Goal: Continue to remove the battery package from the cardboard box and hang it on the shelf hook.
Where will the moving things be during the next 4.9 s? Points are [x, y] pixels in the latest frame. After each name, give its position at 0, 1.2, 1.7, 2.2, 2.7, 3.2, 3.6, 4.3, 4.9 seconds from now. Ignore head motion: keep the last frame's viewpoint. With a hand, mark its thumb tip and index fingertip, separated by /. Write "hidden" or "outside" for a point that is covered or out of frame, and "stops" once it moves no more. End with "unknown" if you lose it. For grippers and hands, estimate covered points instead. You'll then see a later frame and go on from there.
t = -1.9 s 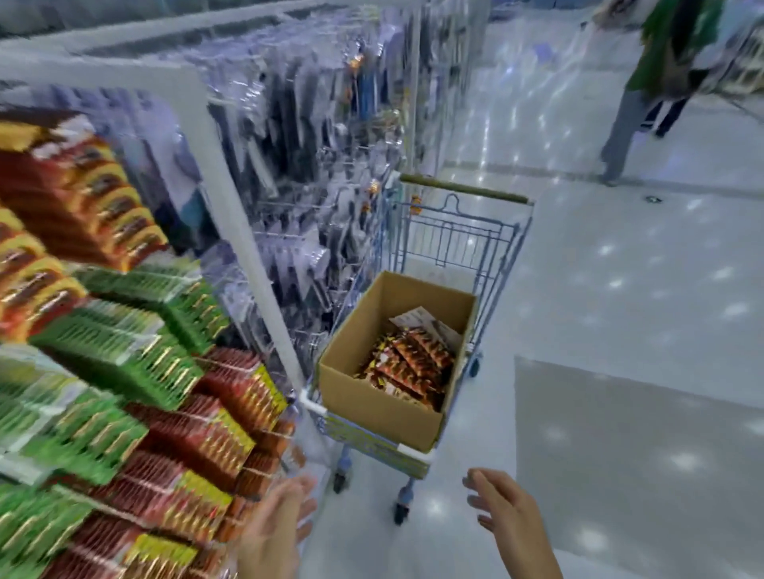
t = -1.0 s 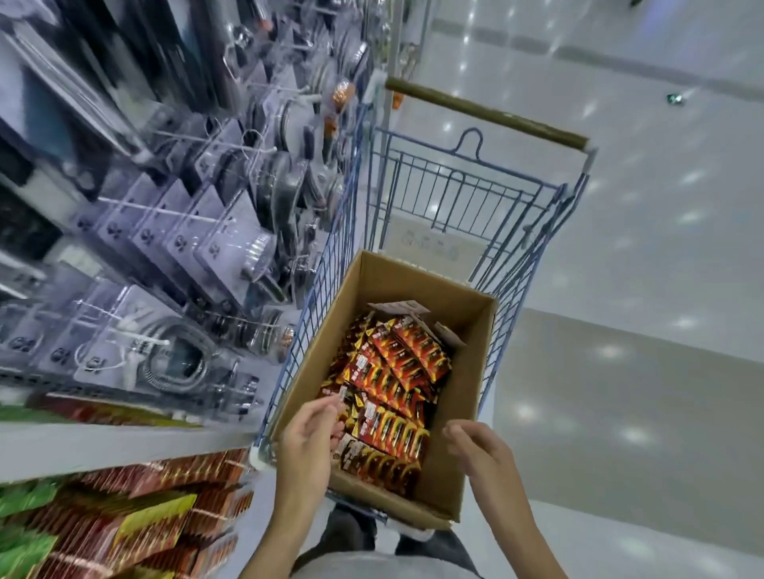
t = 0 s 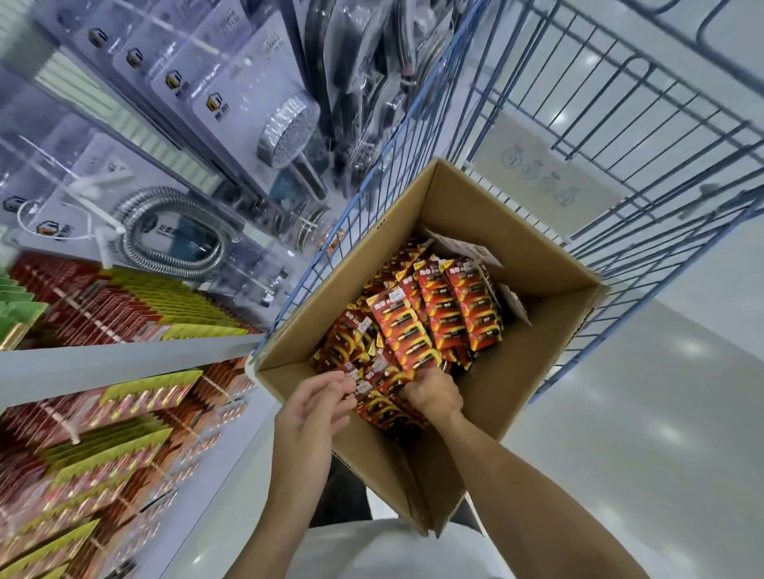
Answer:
red and yellow battery pack: [405, 333] [564, 348] [314, 424] outside hidden hidden hidden hidden hidden
red and yellow battery pack: hidden [411, 348] outside hidden hidden hidden hidden hidden hidden
left hand: [333, 385]/[345, 373] [405, 354]/[395, 340] outside/[68, 562] outside unknown
right hand: [407, 384]/[418, 381] [601, 345]/[577, 329] [318, 423]/[291, 406] outside unknown

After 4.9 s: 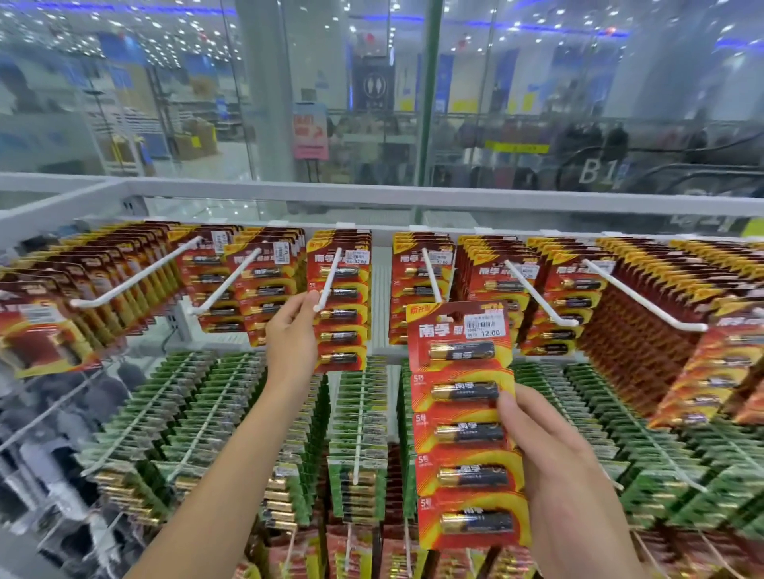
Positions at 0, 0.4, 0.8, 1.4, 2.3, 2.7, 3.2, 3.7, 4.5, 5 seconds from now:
red and yellow battery pack: [466, 424] [450, 414] [421, 318] [421, 303] stops
left hand: [314, 293]/[329, 294] [314, 294]/[329, 295] [315, 292]/[322, 293] [311, 348]/[316, 338] outside outside outside outside outside outside
right hand: [486, 388]/[474, 376] [470, 382]/[448, 374] [446, 310]/[424, 310] [463, 344]/[457, 336] outside outside outside outside outside outside

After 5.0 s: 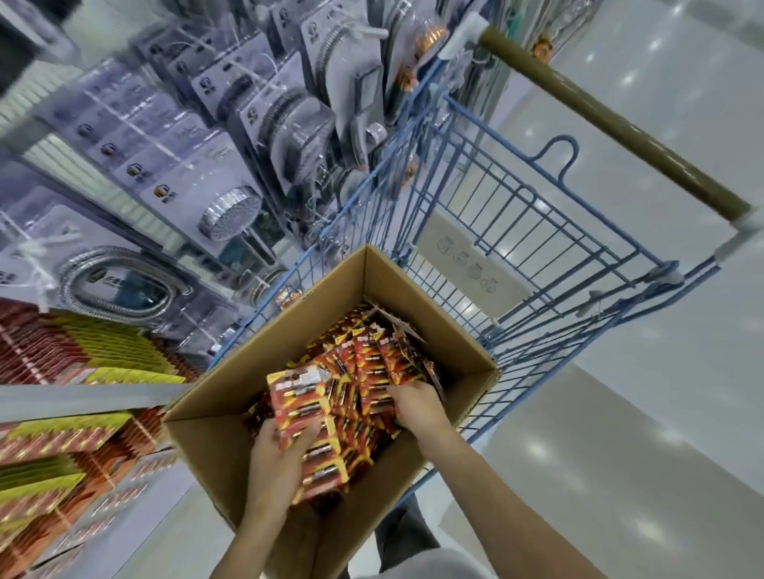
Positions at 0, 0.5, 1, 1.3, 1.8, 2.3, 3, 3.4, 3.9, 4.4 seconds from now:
red and yellow battery pack: [308, 432] [263, 492] [265, 504] [249, 503] outside hidden hidden hidden hidden hidden
red and yellow battery pack: hidden [396, 362] [386, 366] [354, 395] [162, 561] outside hidden hidden hidden hidden
left hand: [316, 421]/[299, 417] [271, 466]/[251, 468] [268, 477]/[242, 478] [244, 487]/[231, 481] outside unknown
right hand: [388, 387]/[387, 388] [397, 361]/[407, 373] [368, 373]/[407, 385] [342, 390]/[358, 392] outside/[145, 548] outside unknown

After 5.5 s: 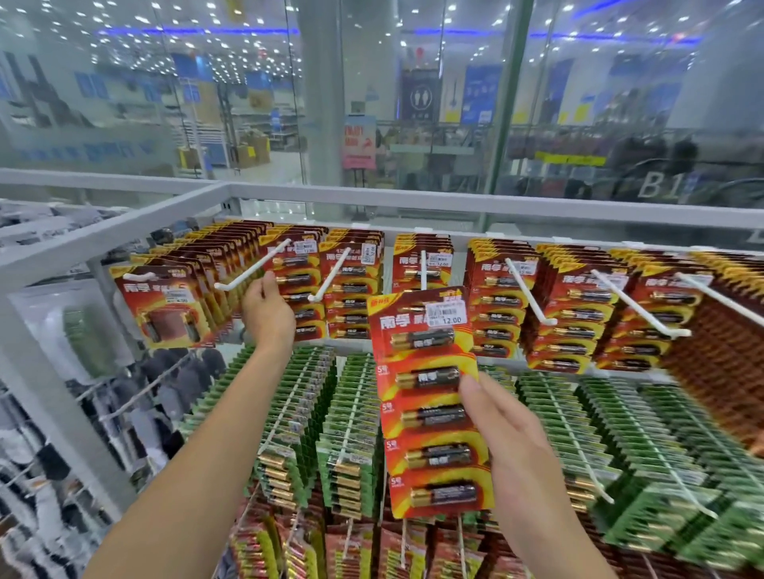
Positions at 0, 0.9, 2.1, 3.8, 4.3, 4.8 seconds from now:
red and yellow battery pack: [431, 404] [421, 329] hidden hidden hidden hidden
left hand: [267, 271]/[292, 283] [268, 286]/[269, 280] outside outside outside outside
right hand: [467, 382]/[443, 373] [446, 310]/[419, 316] outside unknown

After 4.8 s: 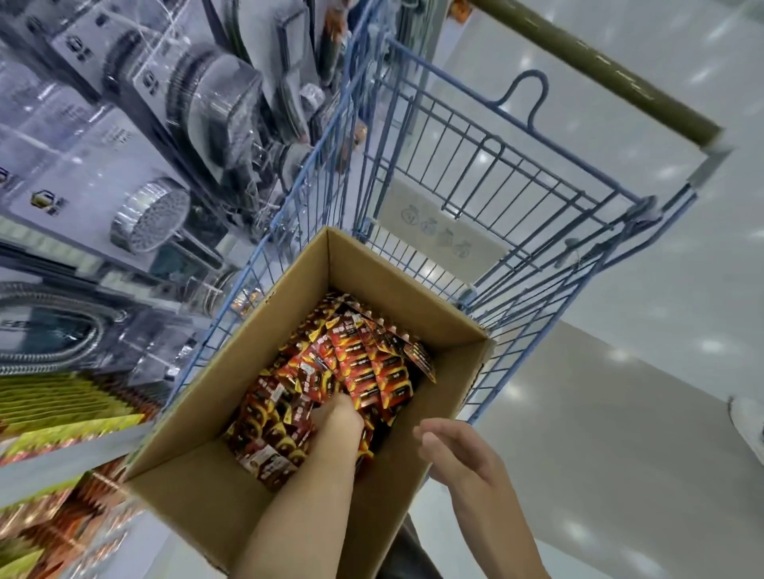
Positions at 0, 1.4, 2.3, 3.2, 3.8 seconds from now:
red and yellow battery pack: [318, 384] [188, 495] outside hidden hidden
red and yellow battery pack: hidden [332, 407] outside hidden hidden
left hand: [339, 396]/[338, 407] [185, 484]/[198, 452] outside unknown
right hand: [423, 428]/[415, 423] [322, 394]/[334, 412] outside unknown

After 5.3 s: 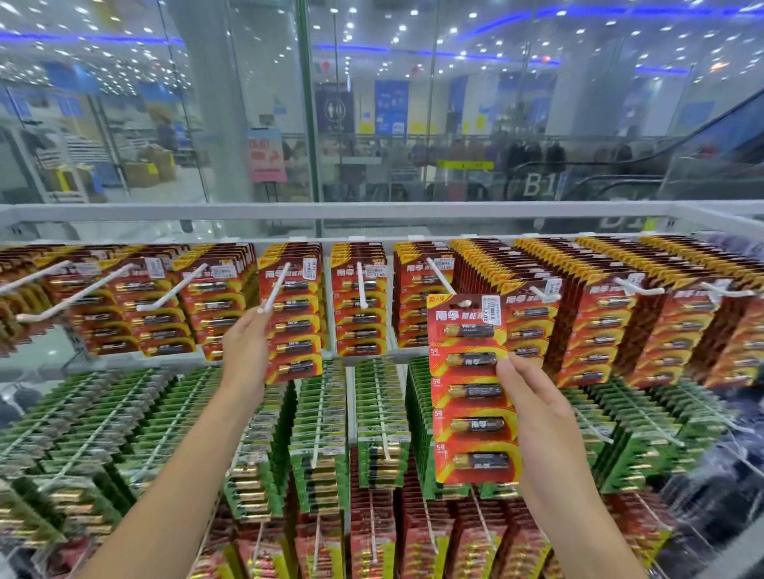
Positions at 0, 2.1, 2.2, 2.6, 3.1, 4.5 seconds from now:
right hand: [500, 356]/[479, 360] outside outside outside outside outside

